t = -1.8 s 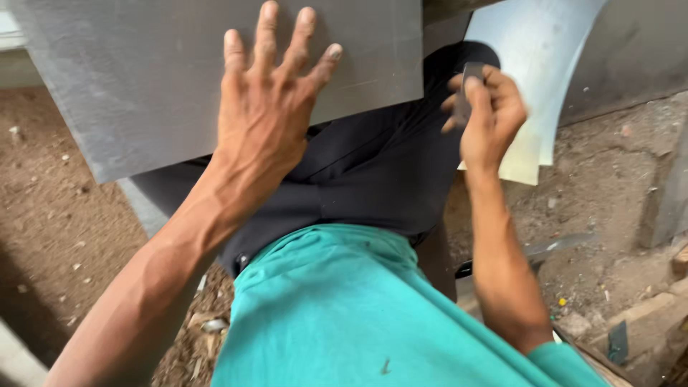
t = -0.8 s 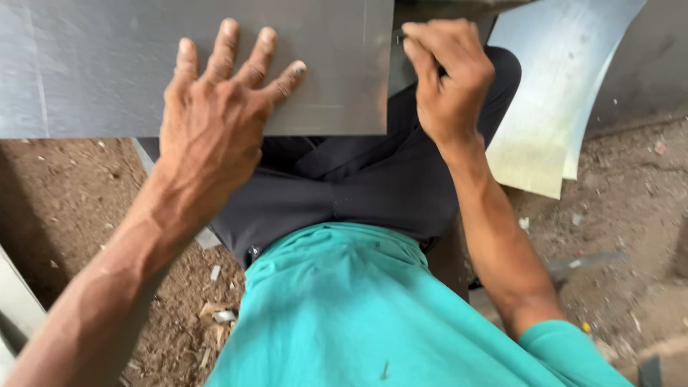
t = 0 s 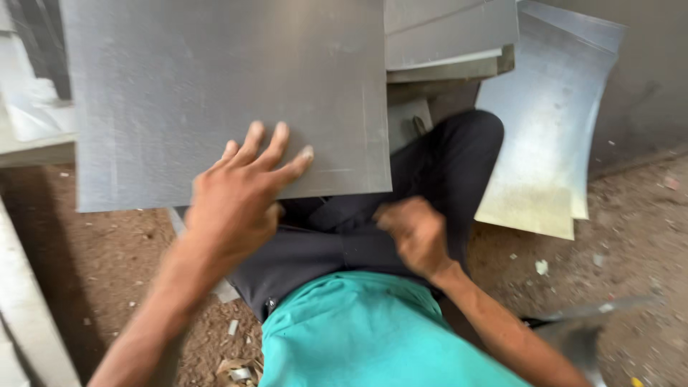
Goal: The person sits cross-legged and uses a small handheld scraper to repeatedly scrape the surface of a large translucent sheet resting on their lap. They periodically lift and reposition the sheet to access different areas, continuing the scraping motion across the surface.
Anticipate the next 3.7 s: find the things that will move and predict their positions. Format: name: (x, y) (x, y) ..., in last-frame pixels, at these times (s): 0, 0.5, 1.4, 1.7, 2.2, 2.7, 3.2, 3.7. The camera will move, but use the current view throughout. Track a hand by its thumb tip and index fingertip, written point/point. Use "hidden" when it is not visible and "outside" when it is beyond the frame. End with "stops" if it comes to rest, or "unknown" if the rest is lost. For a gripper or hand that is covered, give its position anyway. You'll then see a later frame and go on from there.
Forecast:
small dark metal scraper: (381, 217) (458, 201) (539, 230) (522, 235) (499, 233) (524, 214) (429, 88) (411, 89)
large thin grey metal sheet: (229, 86) (292, 61) (551, 144) (552, 118) stops
large thin grey metal sheet: (449, 24) (449, 24) (449, 24) (449, 24) (449, 24) (326, 64) (220, 98) (234, 111)
left hand: (275, 208)/(303, 148) (187, 205)/(183, 195) (538, 198)/(526, 208) (544, 228)/(538, 220) (471, 214)/(471, 204) unknown
right hand: (387, 211)/(379, 207) (435, 204)/(455, 214) (531, 201)/(529, 206) (549, 213)/(529, 214) (502, 208)/(501, 211) (531, 199)/(522, 184) (429, 84)/(428, 73) (422, 105)/(413, 97)

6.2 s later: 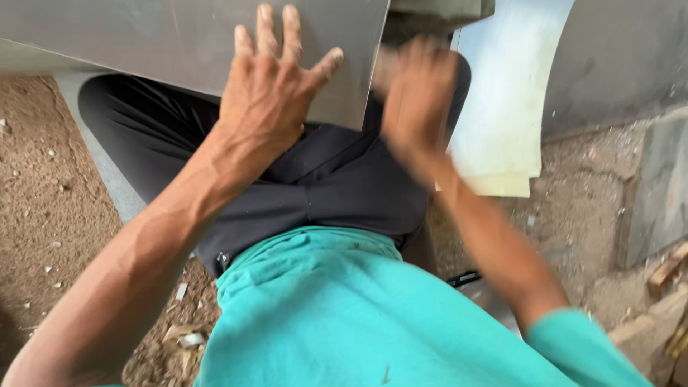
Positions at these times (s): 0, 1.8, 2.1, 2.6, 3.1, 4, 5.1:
small dark metal scraper: (383, 73) hidden (392, 126) (388, 100) (421, 97) (339, 106) (371, 29)
large thin grey metal sheet: (199, 38) (176, 60) (242, 50) (232, 52) (232, 51) (145, 10) (172, 43)
left hand: (300, 83)/(352, 35) (234, 119)/(271, 69) (287, 91)/(343, 50) (291, 102)/(342, 60) (290, 102)/(339, 66) (236, 91)/(281, 53) (254, 100)/(311, 54)

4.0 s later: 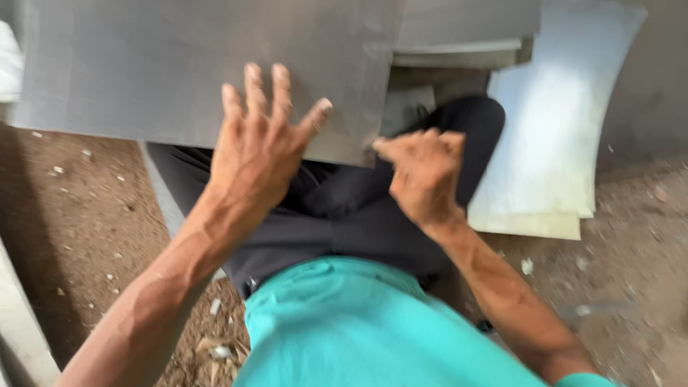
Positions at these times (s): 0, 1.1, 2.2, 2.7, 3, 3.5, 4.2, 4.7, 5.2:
small dark metal scraper: (374, 151) (411, 74) (496, 154) (452, 164) (427, 98) (423, 79) (470, 139) (413, 190) (358, 240)
large thin grey metal sheet: (204, 59) (228, 89) (267, 89) (261, 84) (231, 82) (211, 41) (267, 72) (223, 95) (246, 89)
left hand: (278, 132)/(321, 96) (295, 138)/(350, 96) (348, 136)/(399, 79) (325, 131)/(381, 84) (269, 134)/(337, 102) (258, 135)/(331, 104) (310, 136)/(340, 62) (264, 154)/(309, 115) (288, 141)/(332, 94)
right hand: (405, 98)/(382, 90) (411, 109)/(404, 103) (501, 157)/(496, 139) (449, 169)/(454, 159) (427, 92)/(428, 86) (420, 93)/(406, 90) (469, 142)/(475, 117) unknown

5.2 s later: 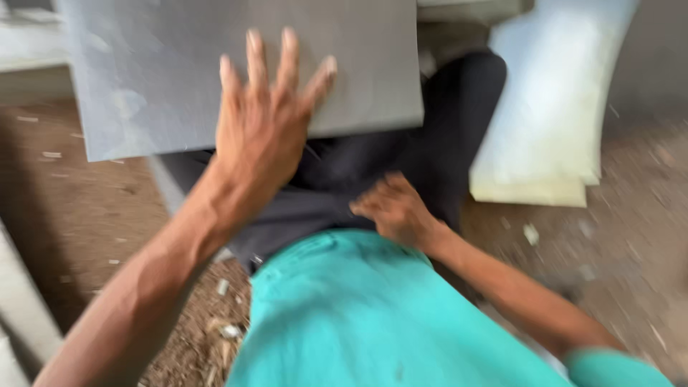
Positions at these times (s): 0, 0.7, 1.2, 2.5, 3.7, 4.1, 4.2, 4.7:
small dark metal scraper: (361, 206) (448, 99) (448, 109) (374, 180) (477, 239) (497, 164) (484, 137) (426, 1)
large thin grey metal sheet: (242, 59) (269, 68) (265, 77) (213, 40) (560, 112) (550, 101) stops
large thin grey metal sheet: hidden hidden hidden hidden outside outside outside (209, 36)
left hand: (286, 114)/(329, 61) (316, 118)/(360, 67) (317, 118)/(358, 66) (239, 104)/(294, 65) (535, 171)/(525, 167) unknown
right hand: (367, 169)/(361, 174) (440, 92)/(443, 90) (429, 109)/(433, 103) (378, 162)/(378, 159) (484, 221)/(474, 209) (487, 165)/(482, 145) (476, 143)/(480, 126) outside

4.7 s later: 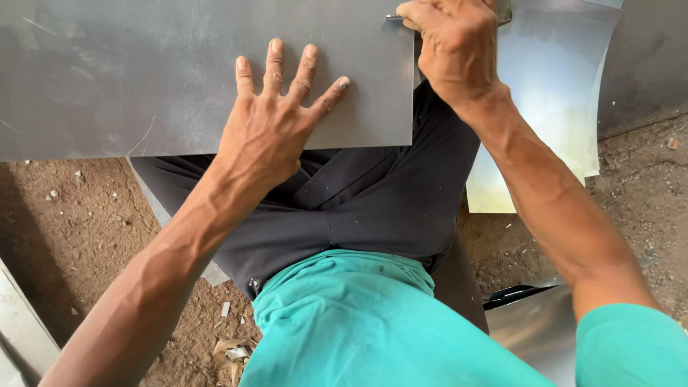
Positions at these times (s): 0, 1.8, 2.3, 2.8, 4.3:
small dark metal scraper: (400, 18) (447, 111) (369, 199) (456, 93) (480, 118)
large thin grey metal sheet: (193, 65) (217, 69) (210, 61) (215, 60) (243, 83)
left hand: (292, 124)/(348, 77) (266, 117)/(335, 70) (297, 124)/(337, 85) (241, 109)/(279, 40) (300, 130)/(337, 74)
right hand: (412, 8)/(401, 8) (440, 107)/(446, 90) (385, 177)/(366, 172) (454, 98)/(453, 79) (482, 117)/(479, 103)

